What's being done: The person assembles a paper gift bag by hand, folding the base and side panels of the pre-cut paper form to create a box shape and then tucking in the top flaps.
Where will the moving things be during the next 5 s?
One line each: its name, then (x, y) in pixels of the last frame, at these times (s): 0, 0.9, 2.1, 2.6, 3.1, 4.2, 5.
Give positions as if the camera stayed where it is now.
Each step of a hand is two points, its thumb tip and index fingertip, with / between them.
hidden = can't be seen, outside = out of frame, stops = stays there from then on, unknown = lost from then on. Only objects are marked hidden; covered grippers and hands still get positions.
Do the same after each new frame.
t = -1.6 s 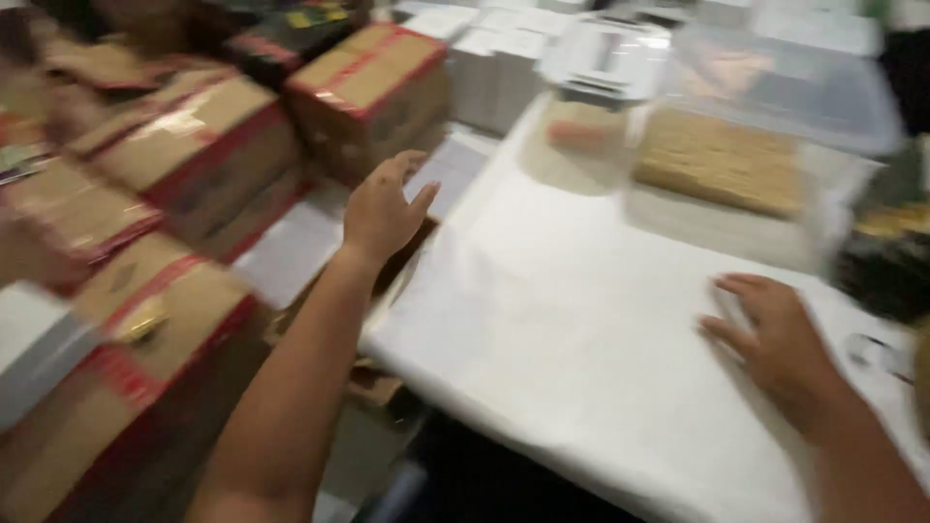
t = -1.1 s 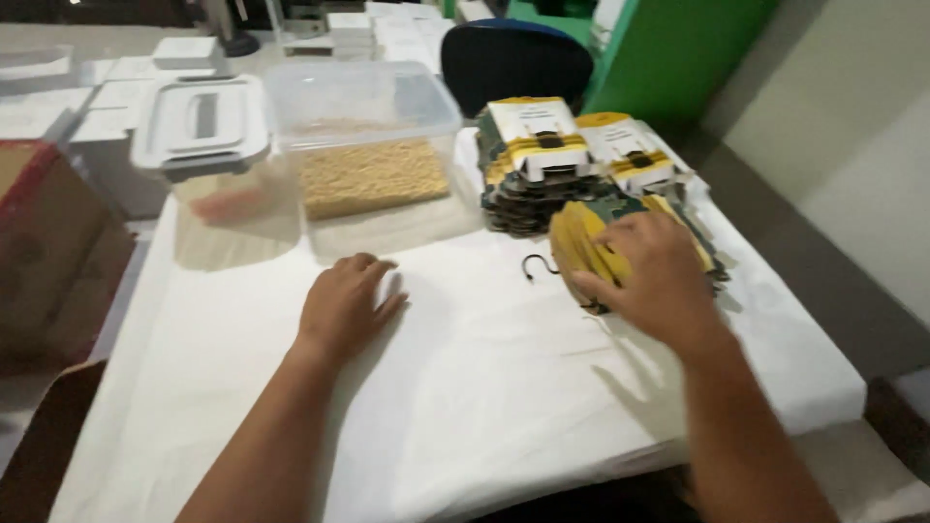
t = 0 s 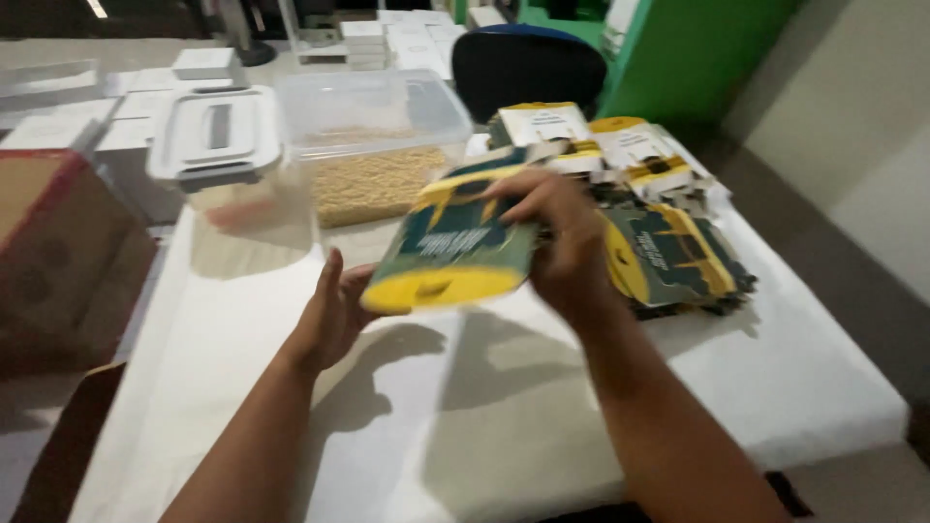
green and yellow paper gift bag: (458, 235) (426, 258) (411, 269) (407, 259) (409, 264) (405, 269) (428, 269)
left hand: (337, 250)/(412, 264) (451, 335)/(396, 222) (384, 280)/(399, 261) (398, 277)/(408, 255) (420, 304)/(409, 271) (387, 304)/(335, 216) (443, 329)/(435, 290)
right hand: (522, 206)/(506, 231) (450, 296)/(421, 221) (455, 267)/(440, 249) (421, 310)/(453, 264) (422, 306)/(436, 278) (414, 363)/(459, 292) (449, 298)/(441, 268)

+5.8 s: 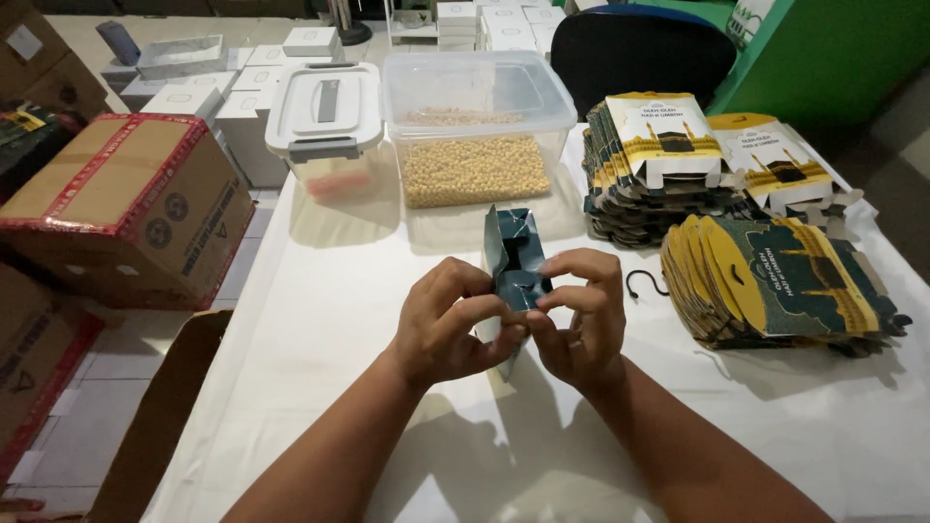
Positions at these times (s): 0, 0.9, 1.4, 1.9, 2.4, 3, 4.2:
green and yellow paper gift bag: (513, 276) (506, 253) (510, 255) (511, 252) (515, 252) (489, 257) (493, 250)
left hand: (516, 317)/(510, 312) (490, 280)/(469, 239) (484, 275)/(474, 250) (509, 292)/(504, 262) (514, 286)/(500, 270) (481, 274)/(494, 258) (495, 273)/(481, 241)
right hand: (530, 320)/(545, 307) (531, 341)/(540, 276) (546, 268)/(547, 266) (517, 272)/(518, 257) (524, 267)/(537, 280) (510, 284)/(505, 253) (510, 280)/(527, 238)

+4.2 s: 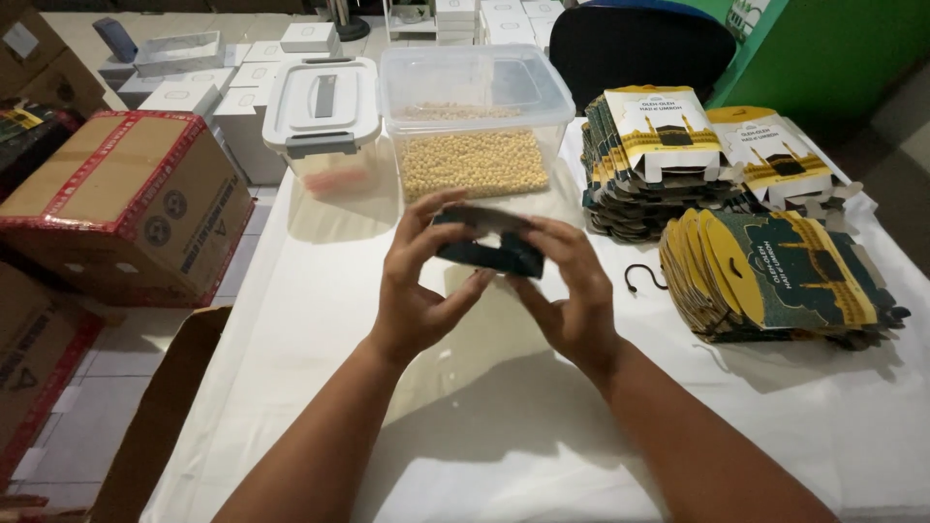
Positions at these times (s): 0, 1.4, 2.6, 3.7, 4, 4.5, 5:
green and yellow paper gift bag: (490, 244) (516, 284) (514, 255) (488, 260) (488, 258) (497, 250) (500, 251)
left hand: (492, 267)/(478, 235) (528, 345)/(514, 281) (529, 314)/(498, 255) (472, 266)/(461, 214) (472, 266)/(461, 215) (491, 271)/(466, 221) (510, 301)/(483, 247)
right hand: (507, 274)/(525, 232) (578, 326)/(535, 253) (511, 281)/(560, 209) (492, 298)/(521, 262) (493, 290)/(510, 257) (507, 273)/(550, 219) (510, 294)/(537, 236)

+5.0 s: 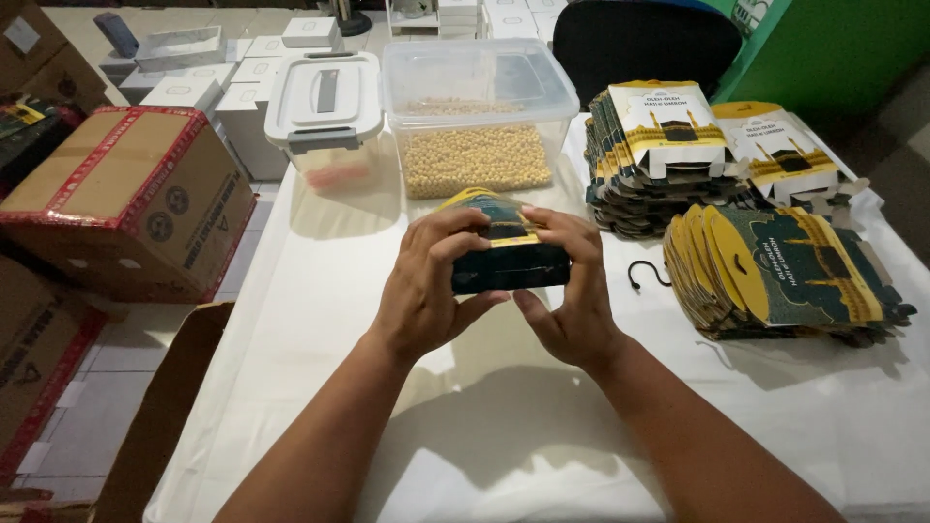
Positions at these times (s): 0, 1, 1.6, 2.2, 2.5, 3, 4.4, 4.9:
green and yellow paper gift bag: (501, 247) (500, 231) (523, 223) (483, 249) (503, 260) (496, 265) (490, 273) (500, 272)
left hand: (512, 297)/(484, 244) (486, 249)/(461, 200) (476, 234)/(398, 172) (510, 283)/(445, 179) (489, 279)/(489, 200) (525, 313)/(479, 207) (500, 268)/(460, 265) (502, 269)/(465, 270)
right hand: (512, 291)/(539, 232) (528, 270)/(602, 192) (543, 232)/(595, 190) (548, 236)/(539, 225) (549, 257)/(541, 249) (546, 271)/(538, 264) (504, 278)/(538, 256) (571, 251)/(542, 234)

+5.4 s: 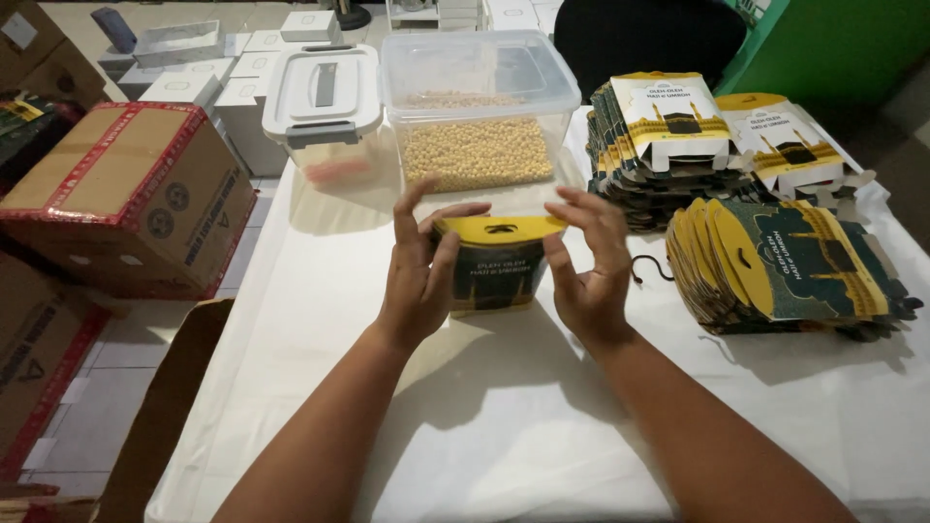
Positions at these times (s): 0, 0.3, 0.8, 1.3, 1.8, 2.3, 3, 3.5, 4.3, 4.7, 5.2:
green and yellow paper gift bag: (497, 263) (490, 241) (471, 244) (177, 270) outside hidden hidden hidden hidden hidden hidden
green and yellow paper gift bag: (802, 260) (802, 260) (802, 260) (802, 260) (802, 260) (802, 260) (814, 270) (750, 157) (494, 225) (465, 244) (491, 259)
left hand: (452, 235)/(439, 182) (451, 220)/(454, 185) (451, 290)/(428, 218) (139, 320)/(118, 297) (20, 364)/(22, 348) (510, 255)/(500, 234) (515, 288)/(511, 268) (462, 238)/(501, 235) (475, 248)/(463, 221) (510, 310)/(443, 193) (503, 292)/(412, 201)
right hand: (550, 237)/(547, 207) (537, 234)/(537, 207) (493, 286)/(493, 282) (498, 294)/(490, 288) (498, 297)/(488, 288) (551, 259)/(569, 235) (806, 334)/(797, 289) (774, 162)/(727, 146) (529, 229)/(538, 185) (504, 296)/(485, 205) (535, 252)/(530, 216)

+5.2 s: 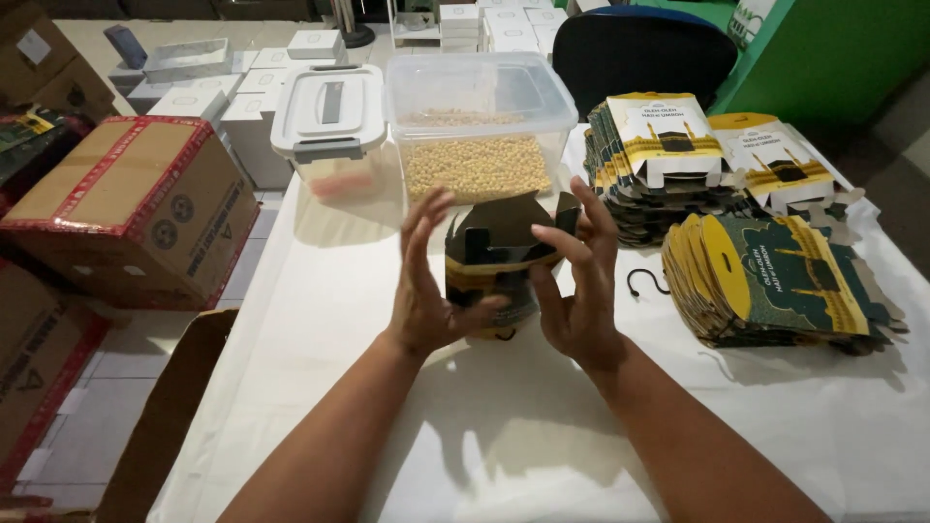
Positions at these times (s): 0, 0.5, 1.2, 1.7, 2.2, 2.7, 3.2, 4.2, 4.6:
green and yellow paper gift bag: (501, 264) (508, 266) (497, 267) (507, 267) (507, 269) (483, 266) (528, 244) (500, 246) (490, 236)
left hand: (508, 300)/(424, 210) (495, 290)/(497, 261) (488, 265)/(507, 244) (509, 300)/(497, 260) (507, 297)/(507, 286) (466, 276)/(412, 185) (511, 287)/(504, 243) (507, 282)/(509, 279) (510, 283)/(471, 237)
right hand: (540, 261)/(535, 227) (532, 274)/(511, 255) (506, 304)/(548, 255) (520, 294)/(524, 272) (514, 294)/(528, 279) (501, 304)/(547, 284) (546, 248)/(552, 237) (520, 280)/(515, 272) (507, 322)/(503, 251)

